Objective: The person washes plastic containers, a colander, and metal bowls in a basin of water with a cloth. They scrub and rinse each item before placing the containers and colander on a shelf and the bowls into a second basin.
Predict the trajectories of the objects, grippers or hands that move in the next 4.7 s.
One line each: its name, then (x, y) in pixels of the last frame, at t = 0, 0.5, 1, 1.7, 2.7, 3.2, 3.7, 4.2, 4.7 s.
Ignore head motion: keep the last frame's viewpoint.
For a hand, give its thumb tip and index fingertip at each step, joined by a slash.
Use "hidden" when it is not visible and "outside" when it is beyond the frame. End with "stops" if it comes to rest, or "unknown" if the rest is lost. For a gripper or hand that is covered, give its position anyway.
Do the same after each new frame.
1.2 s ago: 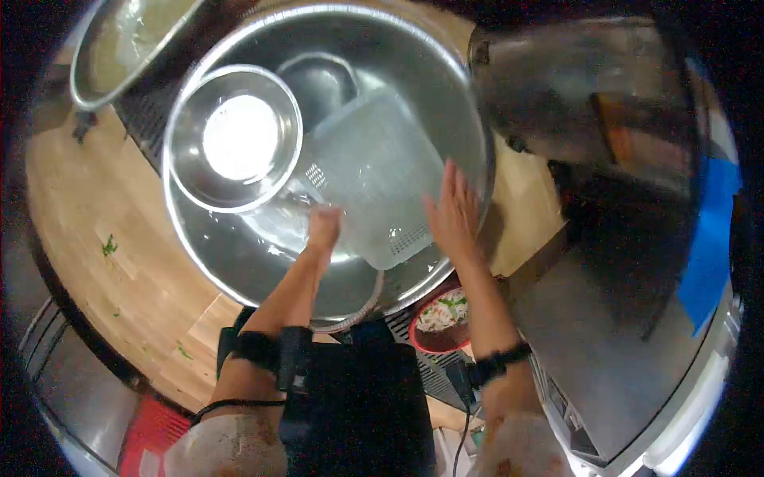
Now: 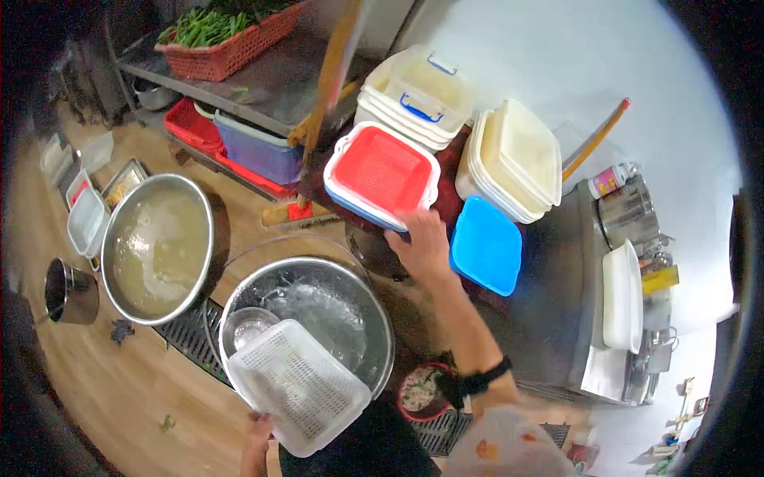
white rectangular plastic colander: (298, 385) (293, 283) (510, 264) (571, 284) (483, 248) stops
blue plastic basket: (486, 244) (486, 244) (486, 244) (474, 257) (381, 143) stops
small steel bowl: (250, 334) (250, 334) (250, 334) (250, 334) (250, 334) (250, 334) (250, 334) (275, 332) (262, 328)
wider steel bowl: (284, 311) (284, 311) (284, 311) (284, 311) (284, 311) (284, 311) (284, 311) (281, 327) (267, 329)
left hand: (275, 417)/(269, 413) (270, 338)/(259, 323) (511, 310)/(504, 308) (453, 276)/(436, 260) (256, 342)/(261, 341) outside (191, 428)/(193, 427) (261, 345)/(258, 350) (240, 344)/(238, 342)
right hand: (397, 235)/(407, 223) (470, 231)/(456, 222) (552, 307)/(551, 296) (588, 331)/(592, 323) (514, 327)/(507, 325) (432, 413)/(427, 411) (281, 353)/(298, 333) (299, 320)/(304, 316) (307, 310)/(310, 312)

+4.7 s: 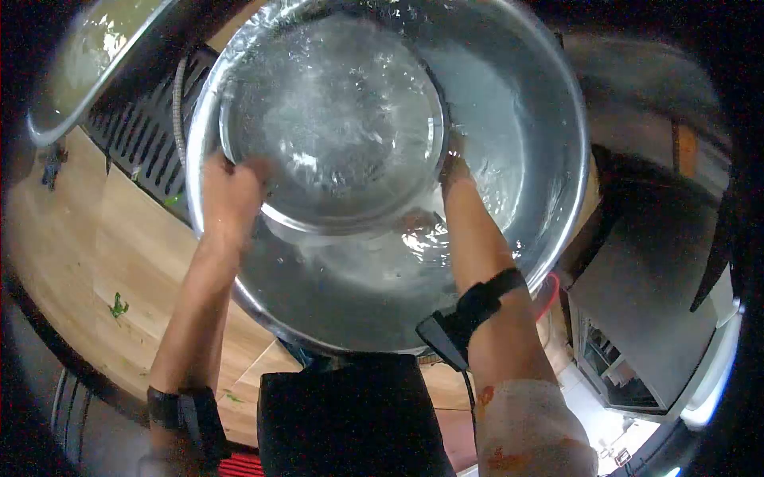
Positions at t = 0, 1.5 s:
small steel bowl: (332, 119) outside
wider steel bowl: (332, 126) outside
left hand: (257, 163)/(252, 154) outside
right hand: (446, 111)/(438, 116) outside/(566, 473)

